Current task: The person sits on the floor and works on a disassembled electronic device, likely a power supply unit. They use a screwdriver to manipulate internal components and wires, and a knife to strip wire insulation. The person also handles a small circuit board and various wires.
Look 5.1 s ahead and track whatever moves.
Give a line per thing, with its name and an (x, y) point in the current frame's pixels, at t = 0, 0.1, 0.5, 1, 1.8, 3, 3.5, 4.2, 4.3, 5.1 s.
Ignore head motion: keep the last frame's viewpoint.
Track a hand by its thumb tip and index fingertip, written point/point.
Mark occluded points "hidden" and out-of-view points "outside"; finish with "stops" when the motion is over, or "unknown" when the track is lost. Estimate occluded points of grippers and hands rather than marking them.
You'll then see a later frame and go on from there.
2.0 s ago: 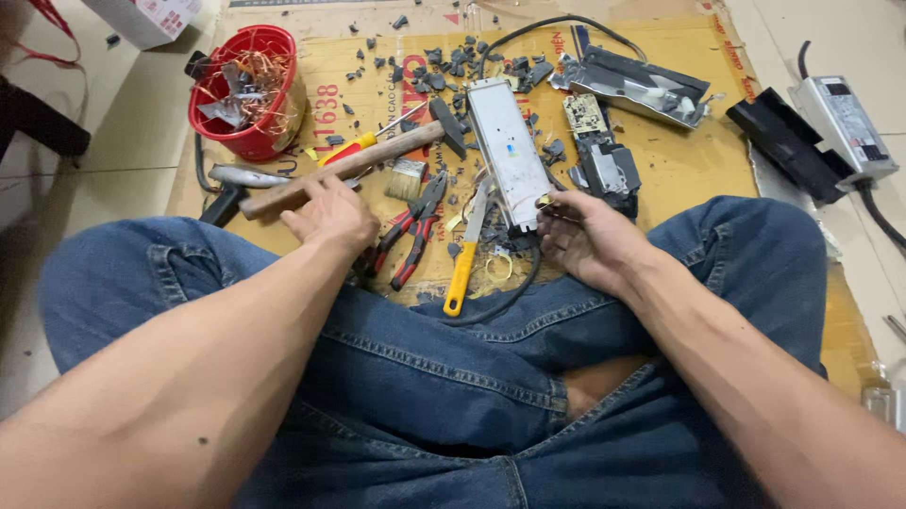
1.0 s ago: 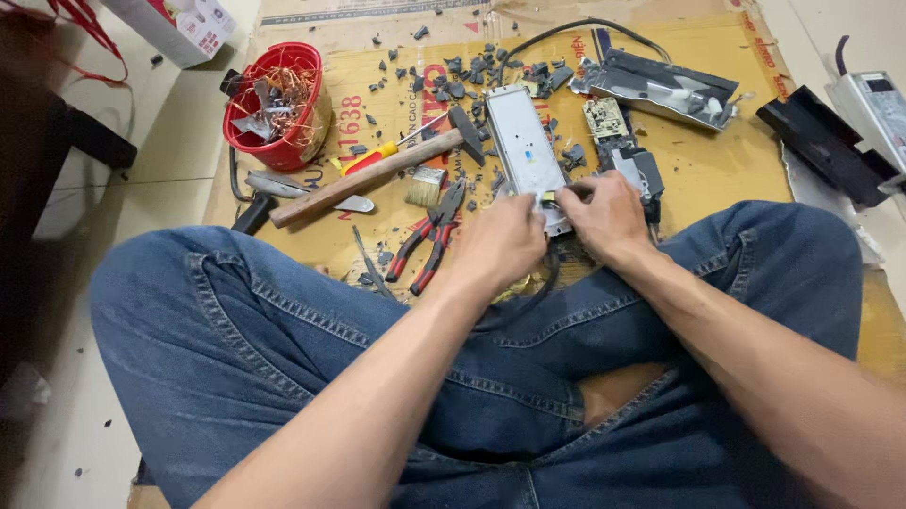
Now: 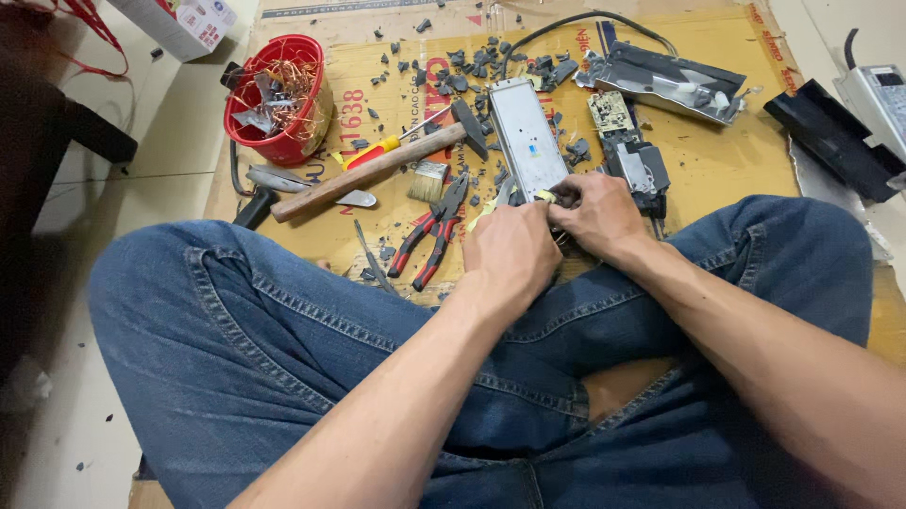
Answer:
small screwdriver with dark handle: hidden hidden hidden (539, 225) hidden hidden hidden hidden (527, 211) (533, 221)
left hand: (542, 217)/(545, 225) (535, 223)/(539, 229) (528, 227)/(535, 232) (534, 228)/(548, 222) (552, 214)/(550, 227) (548, 209)/(554, 221) (551, 201)/(541, 215) (533, 209)/(539, 198) (525, 218)/(532, 207) (523, 205)/(541, 207)
right hand: (541, 207)/(551, 193) (544, 207)/(551, 196) (545, 211)/(553, 197) (545, 209)/(556, 201) (546, 208)/(559, 203) (548, 205)/(561, 199) (555, 201)/(564, 198) (559, 202)/(556, 197) (560, 204)/(553, 199) (542, 200)/(551, 189)

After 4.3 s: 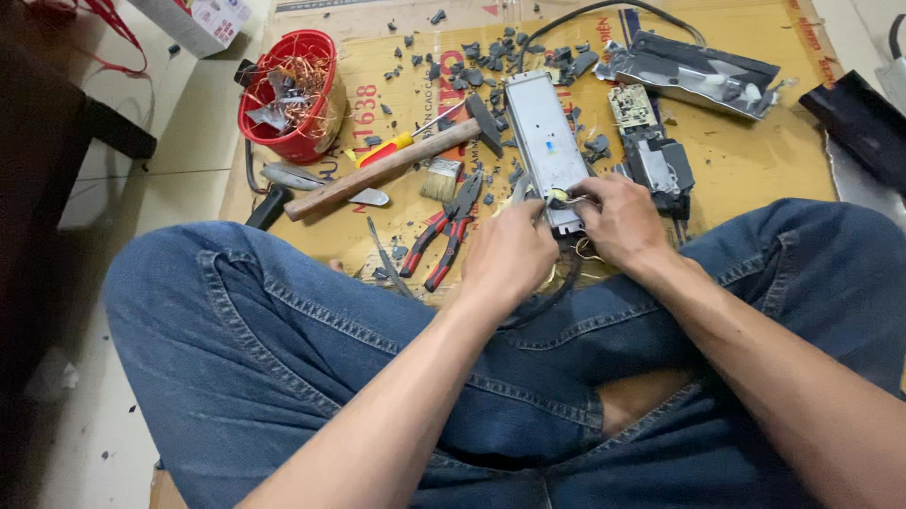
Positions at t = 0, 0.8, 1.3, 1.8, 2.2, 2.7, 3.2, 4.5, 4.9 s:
small black transformer coil with yellow tape and copper wire: (562, 197) (568, 187) (559, 199) (568, 214) (572, 197) (580, 202) (570, 212) stops
small screwdriver with dark handle: (544, 216) (550, 226) (554, 231) (546, 200) (555, 191) (545, 209) (533, 229) hidden hidden
left hand: (542, 224)/(549, 211) (540, 210)/(559, 211) (551, 242)/(564, 232) (557, 215)/(554, 202) (576, 206)/(563, 209) (548, 201)/(551, 217) (530, 235)/(538, 232) (543, 219)/(544, 224) (575, 192)/(563, 202)
right hand: (579, 205)/(571, 200) (560, 202)/(569, 190) (569, 215)/(574, 204) (585, 206)/(572, 213) (591, 210)/(582, 195) (575, 214)/(580, 201) (568, 213)/(567, 202) (569, 215)/(560, 204) (578, 221)/(583, 218)

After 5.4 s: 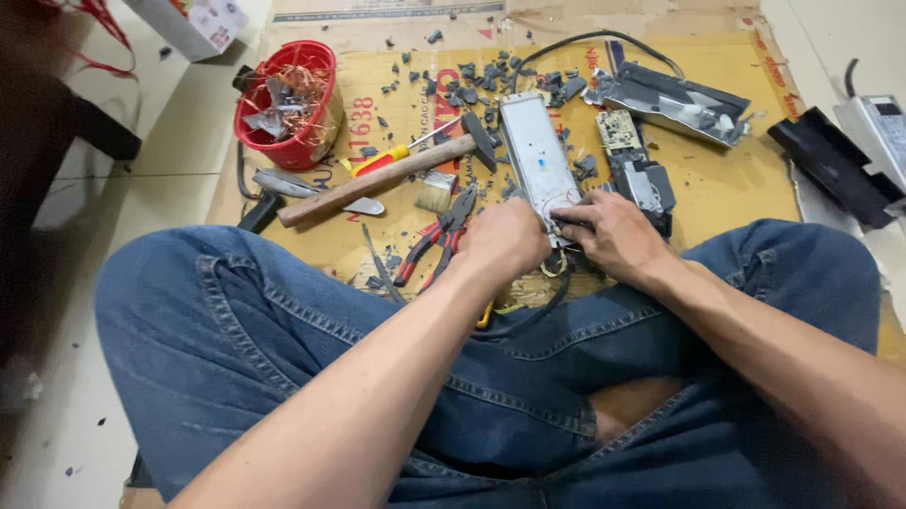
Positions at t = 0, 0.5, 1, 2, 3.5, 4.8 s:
left hand: (536, 235)/(536, 240) (542, 228)/(535, 227) (547, 213)/(522, 216) (529, 230)/(521, 231) (535, 244)/(531, 250) (540, 238)/(537, 247)

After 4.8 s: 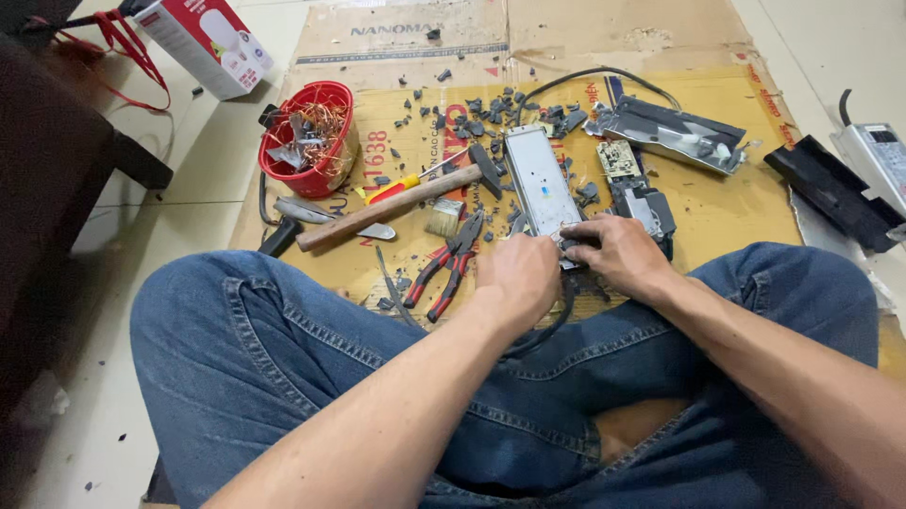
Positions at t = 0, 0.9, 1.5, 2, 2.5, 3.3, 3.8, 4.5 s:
left hand: (541, 262)/(539, 271) (552, 261)/(546, 272) (554, 252)/(552, 265) (585, 240)/(579, 250) (580, 231)/(568, 233) (551, 247)/(543, 256) (566, 228)/(549, 233) (541, 257)/(541, 265)
right hand: (569, 249)/(566, 233) (572, 247)/(564, 233) (574, 248)/(563, 237) (582, 240)/(582, 245) (575, 239)/(577, 244) (576, 244)/(566, 236) stops

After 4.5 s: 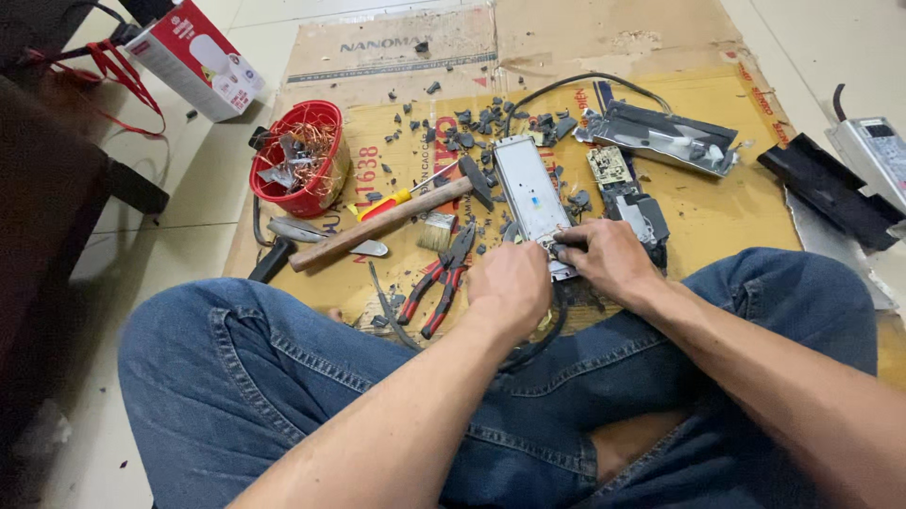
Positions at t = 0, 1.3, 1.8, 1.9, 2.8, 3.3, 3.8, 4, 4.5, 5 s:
left hand: (532, 272)/(532, 279) (547, 247)/(530, 274) (547, 268)/(543, 276) (541, 266)/(547, 272) (533, 296)/(536, 283) (517, 280)/(529, 278) (558, 257)/(553, 264) (561, 231)/(546, 250) (547, 256)/(532, 269) (562, 250)/(534, 256)

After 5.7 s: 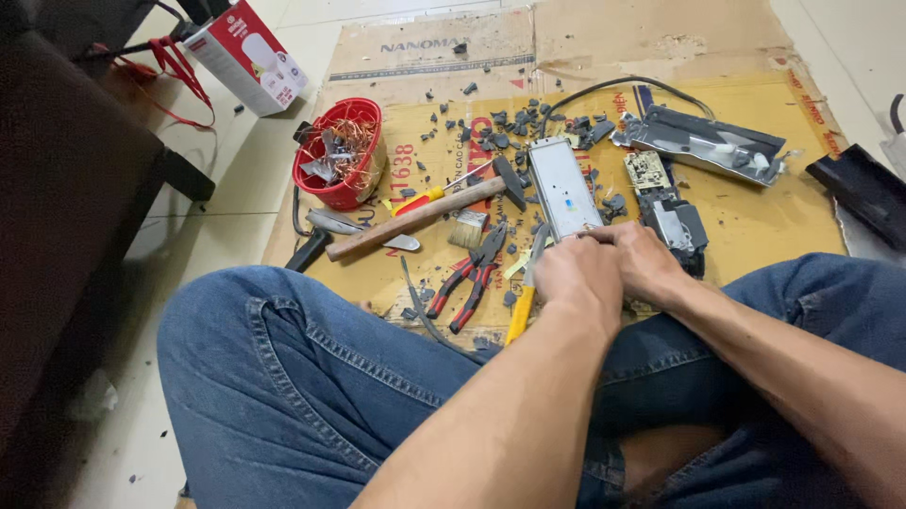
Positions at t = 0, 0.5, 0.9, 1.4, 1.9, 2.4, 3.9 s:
small screwdriver with dark handle: hidden (563, 283) (533, 280) (555, 261) (562, 263) hidden hidden
left hand: (597, 264)/(589, 265) (562, 287)/(562, 291) (538, 292)/(539, 283) (549, 273)/(556, 270) (556, 271)/(565, 271) (574, 255)/(558, 264) (594, 226)/(567, 238)
right hand: (589, 248)/(577, 245) (589, 251)/(579, 237) (583, 255)/(585, 235) (590, 252)/(589, 235) (585, 259)/(585, 242) (583, 259)/(585, 247) (589, 267)/(589, 239)

